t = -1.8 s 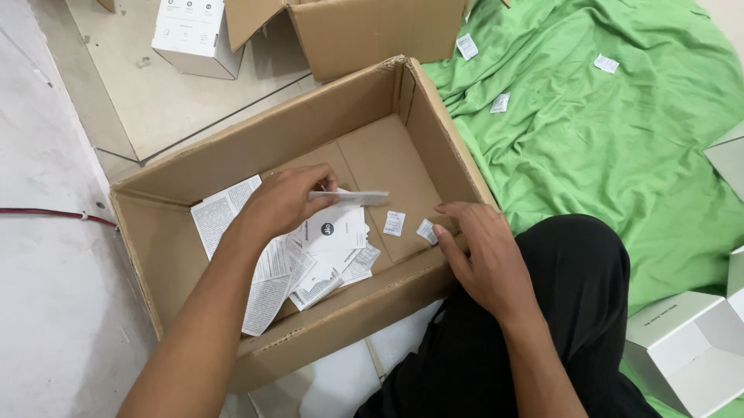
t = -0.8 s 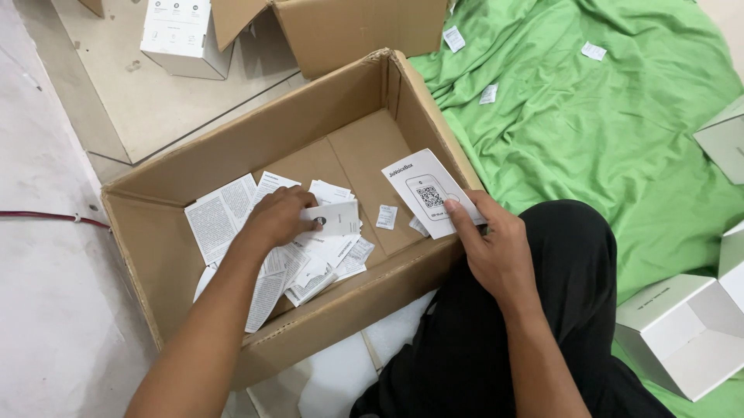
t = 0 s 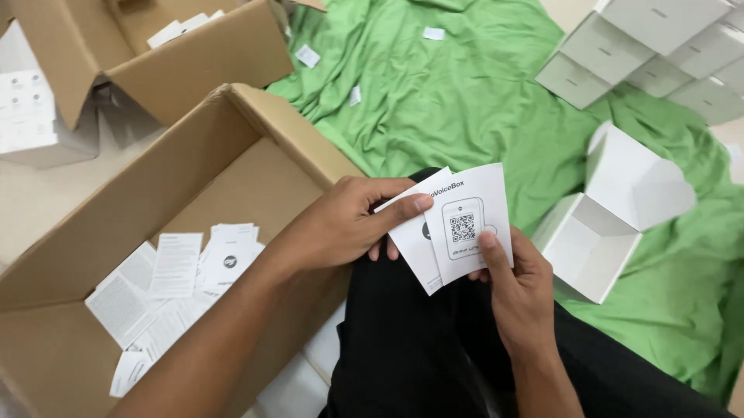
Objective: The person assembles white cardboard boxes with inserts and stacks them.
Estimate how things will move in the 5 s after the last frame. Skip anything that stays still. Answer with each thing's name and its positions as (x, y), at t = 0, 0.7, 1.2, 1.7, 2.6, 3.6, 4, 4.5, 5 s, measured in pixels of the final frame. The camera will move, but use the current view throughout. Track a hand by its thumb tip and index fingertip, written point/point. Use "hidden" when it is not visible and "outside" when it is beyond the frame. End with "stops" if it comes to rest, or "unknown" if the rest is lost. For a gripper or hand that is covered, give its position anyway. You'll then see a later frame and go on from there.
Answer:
white leaflet with QR code: (467, 221) (636, 264) (604, 259) stops
white leaflet with Jio logo: (418, 235) (642, 242) (632, 243) hidden hidden hidden hidden hidden hidden
left hand: (429, 198)/(432, 218) (638, 246)/(619, 232) (638, 249)/(622, 237) (632, 235)/(620, 218) (645, 243)/(632, 232) outside outside outside outside
right hand: (487, 234)/(472, 228) (686, 289)/(690, 269) (664, 291)/(669, 270) (655, 286)/(659, 271) (682, 298)/(685, 288) outside outside outside outside

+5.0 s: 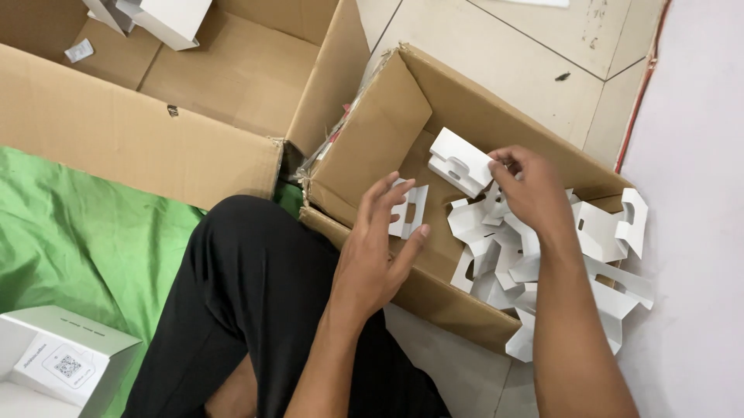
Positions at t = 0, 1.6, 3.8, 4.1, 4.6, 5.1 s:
white folded cardboard insert with slot: (463, 161) outside (19, 396) (6, 414) outside (24, 409)
left hand: (426, 230)/(410, 183) outside outside outside outside outside
right hand: (493, 165)/(493, 159) outside unknown

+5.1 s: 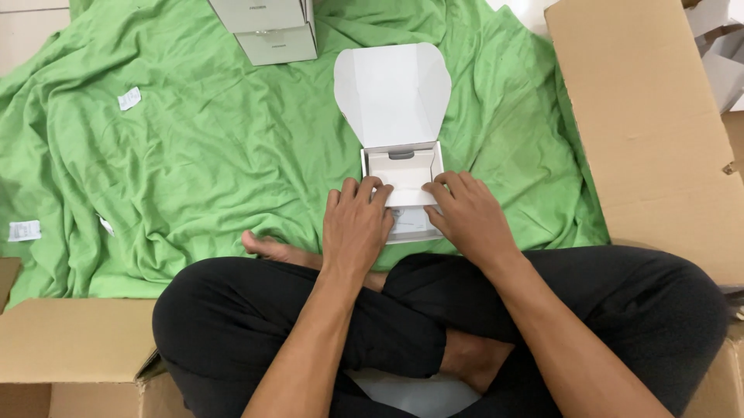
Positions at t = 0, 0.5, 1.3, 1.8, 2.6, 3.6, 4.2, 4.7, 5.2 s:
white cardboard insert with round hole and printed icons: outside outside outside outside outside outside outside outside (603, 263)
left hand: (388, 214)/(389, 188) (379, 215)/(386, 191) (395, 217)/(393, 199) (420, 238)/(419, 217) (661, 261)/(672, 228) outside outside outside (600, 283)/(636, 289)
right hand: (429, 211)/(428, 188) (436, 212)/(429, 194) (436, 219)/(435, 203) (482, 244)/(486, 212) outside outside outside outside outside

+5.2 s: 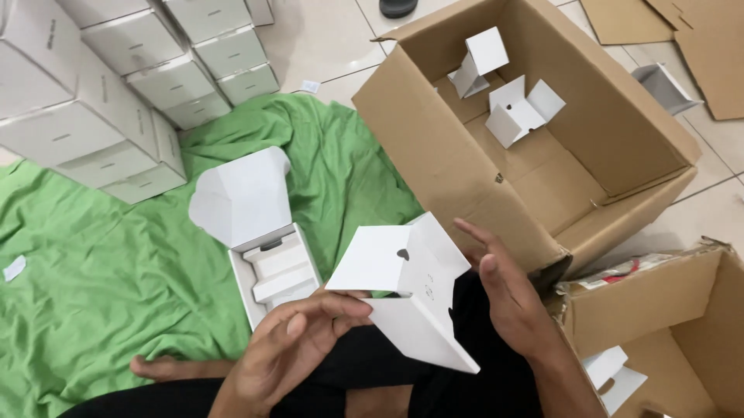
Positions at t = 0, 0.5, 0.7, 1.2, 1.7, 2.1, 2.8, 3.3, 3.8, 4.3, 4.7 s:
white cardboard insert with round hole and printed icons: (409, 284) (297, 288) (282, 285) (276, 298) (261, 352) (264, 356) (249, 391) (161, 340) (144, 298) (157, 283) (159, 279)
left hand: (299, 314)/(358, 307) (181, 321)/(219, 339) (192, 314)/(216, 318) (215, 327)/(223, 321) (221, 337)/(214, 314) (245, 351)/(247, 310) (268, 397)/(272, 316) (220, 356)/(194, 289) (219, 303)/(186, 254) (249, 296)/(211, 254) (252, 299)/(217, 250)
right hand: (488, 253)/(464, 225) (336, 258)/(321, 250) (310, 260)/(303, 249) (316, 263)/(304, 271) (301, 293)/(285, 298) (288, 307)/(280, 299) (283, 328)/(282, 300) (294, 323)/(279, 266) (279, 283)/(262, 225) (282, 278)/(268, 229) (287, 279)/(269, 251)

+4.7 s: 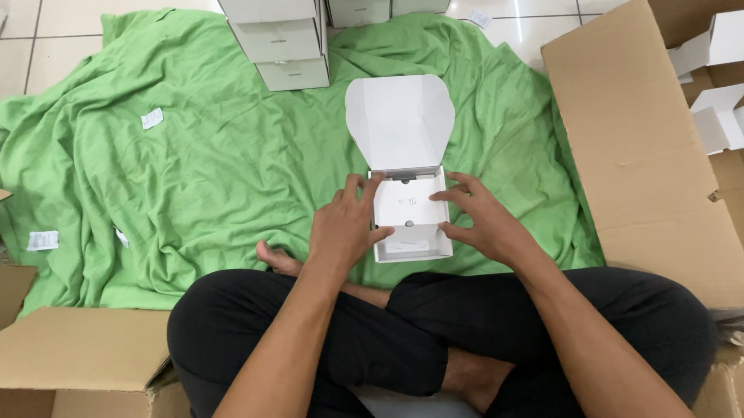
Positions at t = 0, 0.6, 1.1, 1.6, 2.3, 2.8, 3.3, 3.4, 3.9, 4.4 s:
left hand: (392, 236)/(375, 174) (384, 225)/(386, 191) (390, 193)/(346, 162) (348, 152)/(359, 150) (378, 171)/(365, 146) (362, 179)/(372, 164) (367, 181)/(379, 175) (375, 192)/(379, 171) (392, 241)/(376, 186) (386, 257)/(343, 189)
right hand: (440, 231)/(432, 195) (434, 224)/(427, 197) (442, 195)/(469, 156) (456, 168)/(439, 150) (454, 180)/(448, 162) (501, 161)/(456, 165) (488, 176)/(444, 170) (486, 186)/(444, 169) (457, 228)/(461, 173) (437, 254)/(464, 207)

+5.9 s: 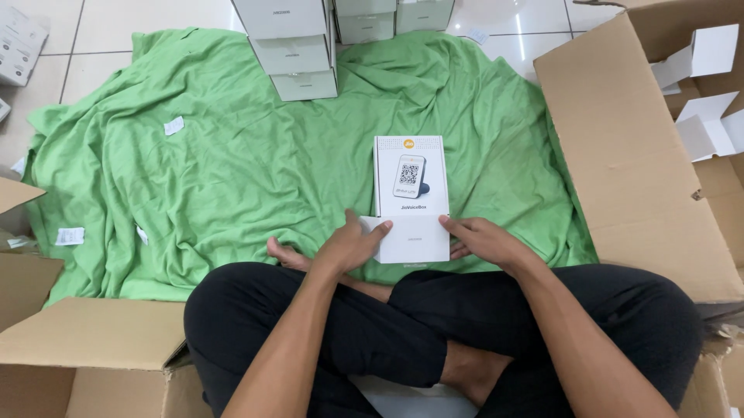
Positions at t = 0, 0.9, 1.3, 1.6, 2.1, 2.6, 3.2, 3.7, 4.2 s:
left hand: (390, 224)/(343, 211) (394, 233)/(385, 238) (392, 233)/(381, 236) (393, 233)/(382, 228) (391, 232)/(382, 229) (391, 234)/(378, 220) (388, 208)/(373, 202) (389, 233)/(374, 220) (387, 241)/(370, 228)
right hand: (442, 219)/(441, 235) (440, 223)/(440, 247) (439, 224)/(440, 248) (439, 224)/(439, 246) (438, 225)/(436, 240) (436, 231)/(435, 234) (459, 207)/(460, 208) (447, 232)/(457, 225) (438, 247)/(440, 235)

